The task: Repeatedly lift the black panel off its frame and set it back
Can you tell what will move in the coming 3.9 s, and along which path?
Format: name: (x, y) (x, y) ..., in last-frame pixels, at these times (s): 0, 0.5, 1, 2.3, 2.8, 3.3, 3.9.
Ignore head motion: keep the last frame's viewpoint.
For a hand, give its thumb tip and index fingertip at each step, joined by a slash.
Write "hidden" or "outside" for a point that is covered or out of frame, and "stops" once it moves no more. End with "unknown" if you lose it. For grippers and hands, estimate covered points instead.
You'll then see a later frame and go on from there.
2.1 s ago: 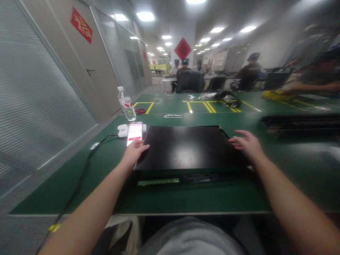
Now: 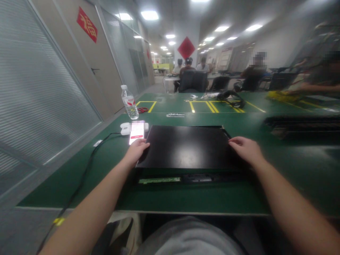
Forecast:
right hand: (230, 143)/(229, 143) (231, 144)/(229, 144) (230, 144)/(228, 144) (231, 144)/(229, 144) (231, 144)/(228, 144) (232, 143)/(230, 144) (237, 141)/(233, 141)

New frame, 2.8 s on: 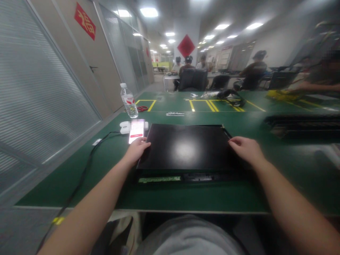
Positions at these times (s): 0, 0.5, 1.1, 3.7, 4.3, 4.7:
left hand: (152, 144)/(150, 140) (152, 144)/(150, 140) (151, 144)/(149, 139) (152, 142)/(149, 138) (152, 147)/(150, 145) (152, 148)/(150, 147)
right hand: (231, 143)/(228, 143) (232, 142)/(230, 143) (237, 140)/(233, 140) (236, 150)/(229, 143) (238, 150)/(230, 143) unknown

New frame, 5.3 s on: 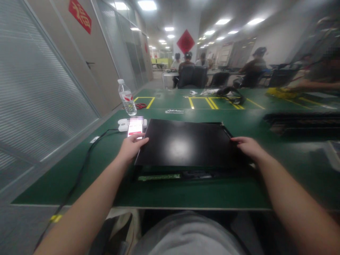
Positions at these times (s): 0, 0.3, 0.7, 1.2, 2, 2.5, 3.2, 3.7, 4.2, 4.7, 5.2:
left hand: (151, 140)/(146, 136) (149, 137)/(148, 131) (150, 138)/(150, 130) (151, 141)/(147, 134) (152, 143)/(148, 140) (153, 146)/(149, 147) (153, 147)/(150, 144) (153, 146)/(149, 147) (152, 147)/(149, 147) (151, 147)/(149, 147) (148, 147)/(145, 141)

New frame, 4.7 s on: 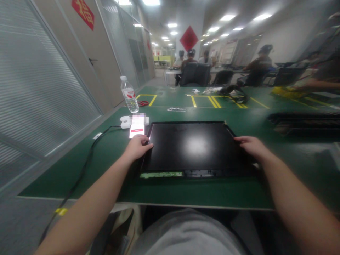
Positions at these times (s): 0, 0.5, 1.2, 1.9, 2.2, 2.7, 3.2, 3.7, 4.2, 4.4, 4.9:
left hand: (153, 145)/(151, 144) (150, 144)/(147, 139) (148, 145)/(147, 146) (151, 137)/(150, 133) (152, 140)/(152, 132) (152, 140)/(148, 134) (152, 141)/(147, 133) (152, 141)/(147, 133) (150, 135)/(147, 132) (153, 135)/(145, 130) (154, 141)/(155, 137)

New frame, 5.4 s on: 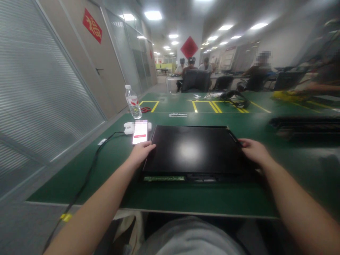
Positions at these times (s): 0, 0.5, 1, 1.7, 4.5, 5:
glossy black flat panel: (196, 148) (192, 148) (192, 148) (191, 146) (249, 130) (245, 127)
left hand: (157, 145)/(156, 146) (155, 146)/(154, 146) (155, 146)/(154, 147) (158, 144)/(156, 141) (145, 152)/(152, 144) (148, 151)/(153, 145)
right hand: (240, 149)/(237, 141) (238, 148)/(234, 141) (237, 148)/(233, 142) (238, 148)/(234, 142) (271, 144)/(268, 136) (266, 138)/(270, 135)

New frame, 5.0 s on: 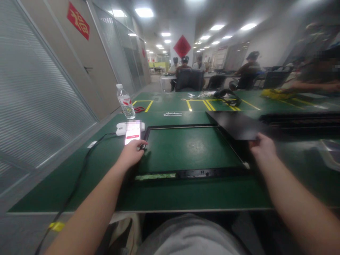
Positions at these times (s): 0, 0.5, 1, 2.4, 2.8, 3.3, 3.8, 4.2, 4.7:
glossy black flat panel: (236, 125) (215, 128) (197, 139) (180, 138) (180, 138) (181, 138) (182, 139) stops
left hand: (142, 152)/(148, 145) (146, 138)/(147, 137) (142, 142)/(149, 134) (134, 137)/(134, 130) (138, 141)/(138, 133) (136, 139)/(137, 131) (139, 142)/(139, 133) stops
right hand: (255, 134)/(259, 131) (250, 131)/(251, 130) (237, 136)/(234, 135) (234, 135)/(230, 131) (234, 134)/(230, 132) (233, 134)/(229, 132) (232, 133)/(230, 133) stops

